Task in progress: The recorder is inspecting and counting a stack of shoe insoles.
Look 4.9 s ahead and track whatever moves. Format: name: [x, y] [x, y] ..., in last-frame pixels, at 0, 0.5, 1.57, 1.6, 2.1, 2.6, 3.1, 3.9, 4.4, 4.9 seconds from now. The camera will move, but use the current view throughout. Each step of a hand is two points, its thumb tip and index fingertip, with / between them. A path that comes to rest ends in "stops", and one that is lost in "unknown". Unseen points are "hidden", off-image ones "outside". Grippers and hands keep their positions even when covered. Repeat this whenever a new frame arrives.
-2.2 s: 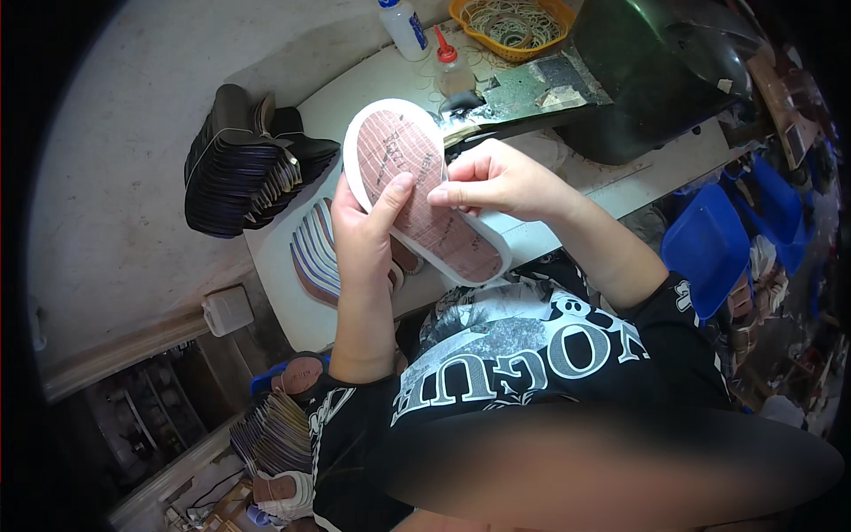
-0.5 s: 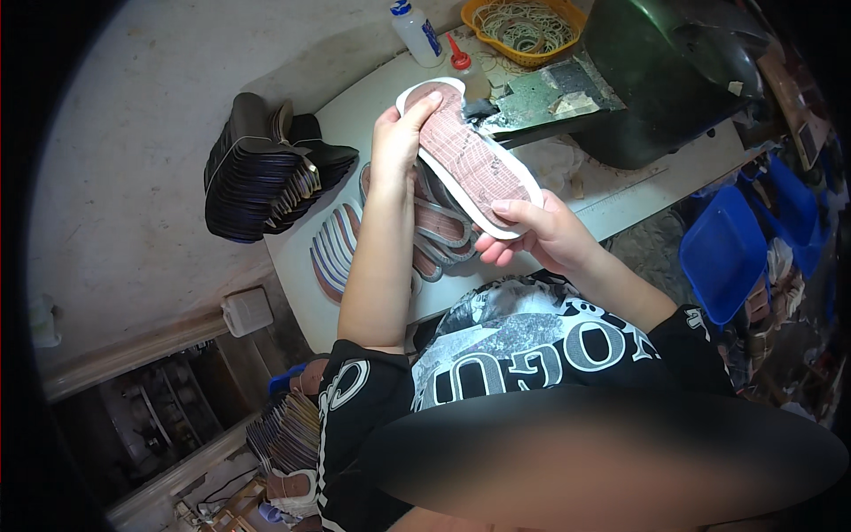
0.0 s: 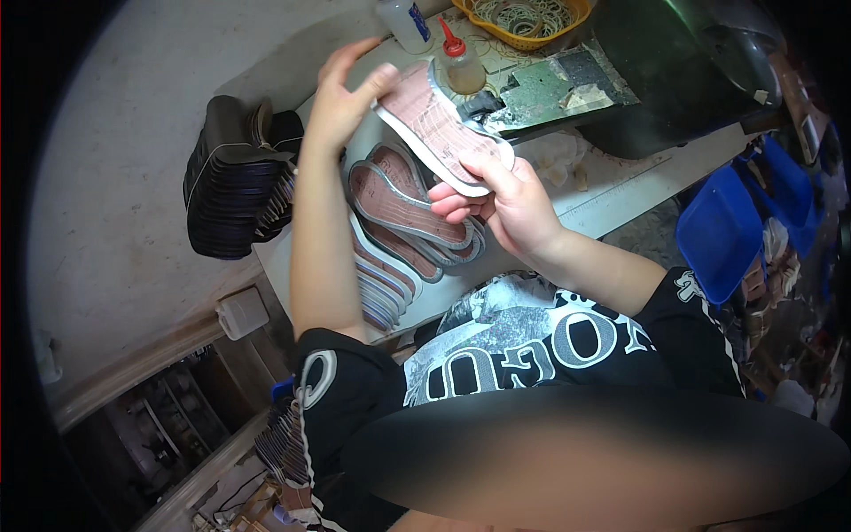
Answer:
pink insole with white edging: [439, 130] [440, 152] [397, 195] [396, 199] [466, 198] [448, 161] [439, 144] [406, 152] [386, 160] [442, 186]
left hand: [375, 66]/[361, 54] [439, 139]/[417, 111] [438, 148]/[418, 168] [439, 148]/[421, 170] [451, 134]/[436, 176] [420, 97]/[397, 136] [436, 132]/[420, 136] [417, 141]/[389, 139] [406, 140]/[388, 149] [434, 136]/[423, 175]
right hand: [470, 154]/[441, 168] [464, 159]/[436, 172] [469, 134]/[446, 154] [467, 135]/[446, 155] [488, 203]/[477, 209] [471, 189]/[457, 187] [455, 197]/[442, 204] [472, 133]/[445, 152] [448, 123]/[429, 146] [454, 180]/[447, 185]

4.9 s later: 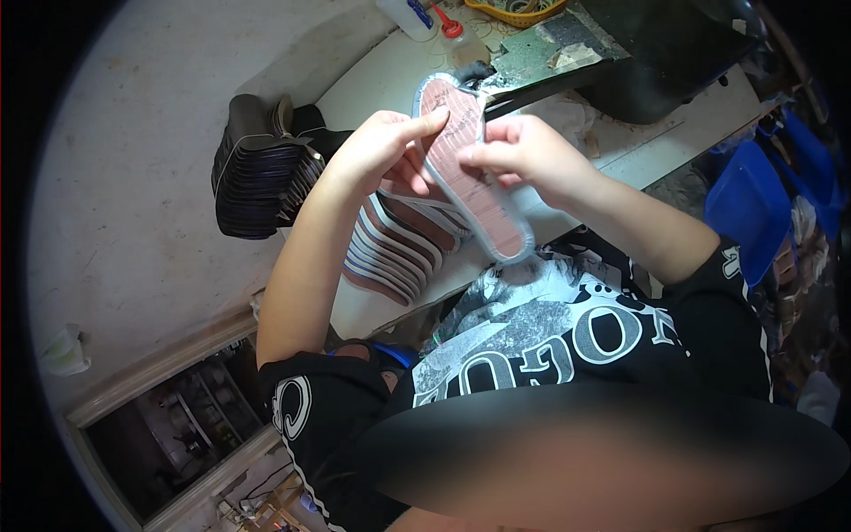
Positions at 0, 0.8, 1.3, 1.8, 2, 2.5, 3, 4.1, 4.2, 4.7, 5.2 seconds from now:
pink insole with white edging: [468, 170] [451, 189] [477, 165] [429, 198] [404, 177] stops
pink insole with white edging: [404, 234] [404, 234] [404, 234] [404, 234] [404, 234] [404, 234] [368, 242] [468, 211] [471, 211] [450, 210] [464, 179]
left hand: [445, 112]/[440, 154] [407, 161]/[425, 173] [441, 129]/[424, 154] [376, 172]/[382, 186] [416, 234]/[390, 239] [403, 217]/[386, 219] [374, 228]/[367, 226] [429, 164]/[443, 134] [433, 165]/[446, 135] [421, 161]/[434, 132] [417, 126]/[422, 122]
right hand: [467, 153]/[463, 161] [501, 242]/[497, 253] [530, 202]/[522, 217] [463, 225]/[464, 228] [446, 219]/[447, 178] [492, 254]/[491, 245] [513, 265]/[508, 260] [487, 192]/[457, 165] [487, 194]/[462, 168] [488, 215]/[476, 208] [490, 115]/[477, 159]

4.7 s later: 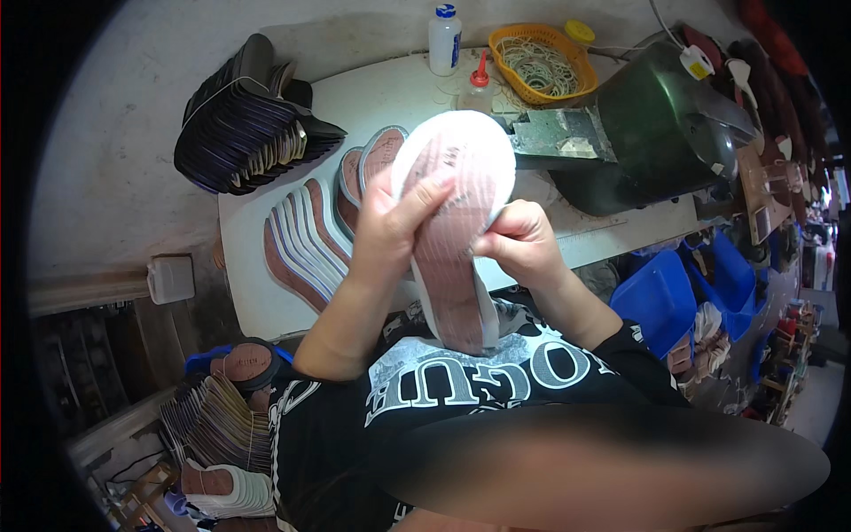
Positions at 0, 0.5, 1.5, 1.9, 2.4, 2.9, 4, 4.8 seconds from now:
pink insole with white edging: [452, 229] [453, 206] [467, 131] [460, 122] [452, 117] [417, 146] [486, 195] [467, 142]
left hand: [445, 177]/[456, 157] [421, 143]/[421, 142] [437, 79]/[403, 64] [453, 139]/[443, 121] [446, 137]/[429, 121] [436, 145]/[417, 144] [462, 138]/[444, 166] [457, 129]/[444, 133]
right hand: [471, 244]/[463, 235] [496, 162]/[463, 193] [480, 170]/[454, 176] [472, 160]/[447, 167] [468, 165]/[442, 170] [480, 150]/[449, 162] [486, 217]/[470, 217] [452, 193]/[433, 198]

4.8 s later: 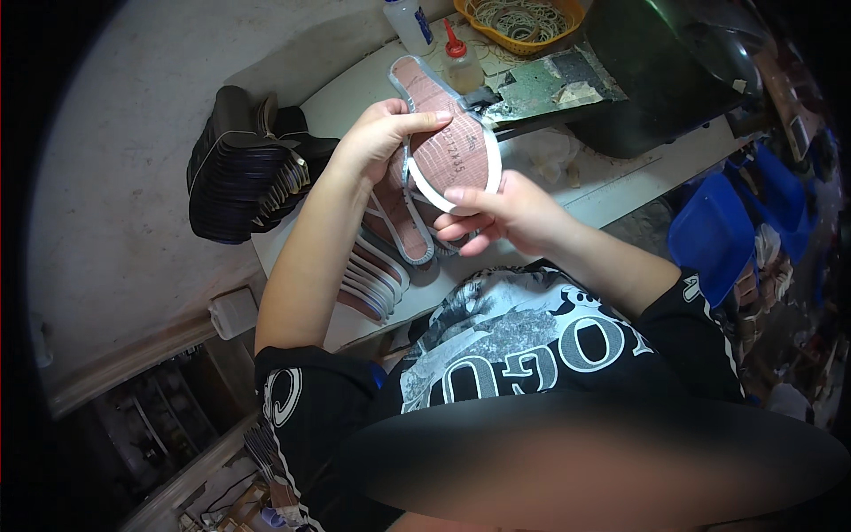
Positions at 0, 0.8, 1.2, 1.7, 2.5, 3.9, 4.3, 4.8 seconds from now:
pink insole with white edging: [445, 133] [421, 134] [404, 175] [468, 191] [422, 164] hidden hidden hidden
pink insole with white edging: hidden hidden hidden hidden hidden [424, 218] [461, 224] [447, 198]
left hand: [444, 113]/[437, 118] [431, 116]/[415, 118] [430, 136]/[407, 149] [450, 131]/[436, 171] [384, 113]/[383, 147] [390, 183]/[394, 156] [418, 157]/[439, 135] [407, 155]/[402, 142]
right hand: [456, 184]/[443, 192] [470, 131]/[441, 151] [468, 128]/[444, 145] [470, 178]/[459, 184] [445, 205]/[443, 220] [445, 225]/[424, 198] [467, 187]/[441, 170] [465, 150]/[461, 182]

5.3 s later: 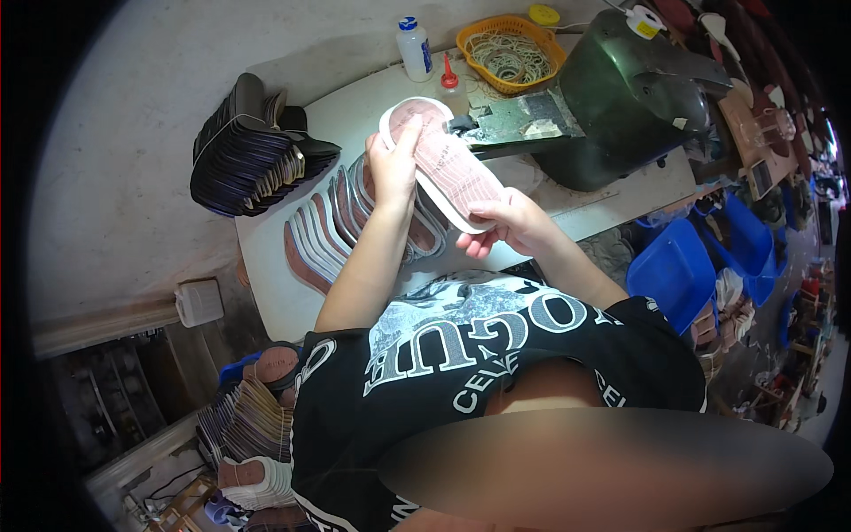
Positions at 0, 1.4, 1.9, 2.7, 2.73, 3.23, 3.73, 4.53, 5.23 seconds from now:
pink insole with white edging: [445, 165] [413, 204] [443, 212] [446, 180] [446, 180] [444, 156] [429, 131] [415, 140] [381, 179]
left hand: [417, 120]/[417, 113] [385, 166]/[377, 150] [399, 165]/[412, 150] [424, 145]/[404, 143] [423, 141]/[405, 139] [420, 112]/[425, 109] [425, 118]/[418, 83] [427, 142]/[415, 127] [423, 153]/[406, 160]
right hand: [476, 202]/[459, 217] [443, 197]/[441, 194] [456, 178]/[430, 179] [468, 152]/[456, 165] [472, 149]/[458, 163] [478, 184]/[457, 197] [453, 154]/[433, 161] [449, 156]/[428, 170] [455, 140]/[434, 156]

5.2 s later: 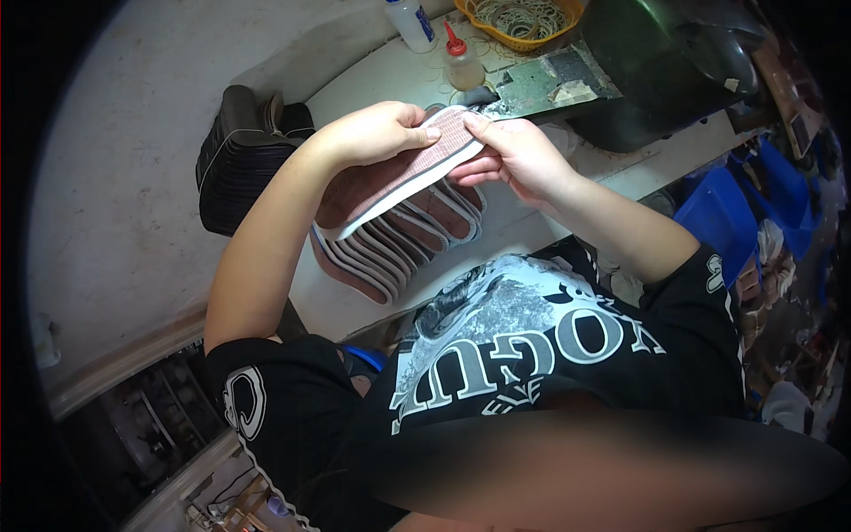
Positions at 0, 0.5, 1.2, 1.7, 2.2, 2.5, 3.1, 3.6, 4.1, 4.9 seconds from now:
pink insole with white edging: [396, 173] [432, 206] [494, 177] [448, 182] [462, 227] [453, 196] [470, 167] [449, 134] [436, 129] [412, 156]
left hand: [438, 136]/[421, 145] [450, 149]/[447, 168] [461, 126]/[434, 176] [421, 139]/[402, 116] [446, 218]/[387, 193] [423, 158]/[404, 148] [432, 104]/[428, 117] [423, 71]/[398, 52] [439, 124]/[428, 106] [430, 128]/[415, 138]
right hand: [472, 118]/[451, 138] [469, 118]/[452, 139] [517, 222]/[497, 209] [500, 254]/[493, 250] [500, 271]/[481, 265] [497, 271]/[487, 266] [500, 230]/[481, 233] [469, 169]/[452, 179] [470, 147]/[446, 155] [474, 117]/[454, 138]

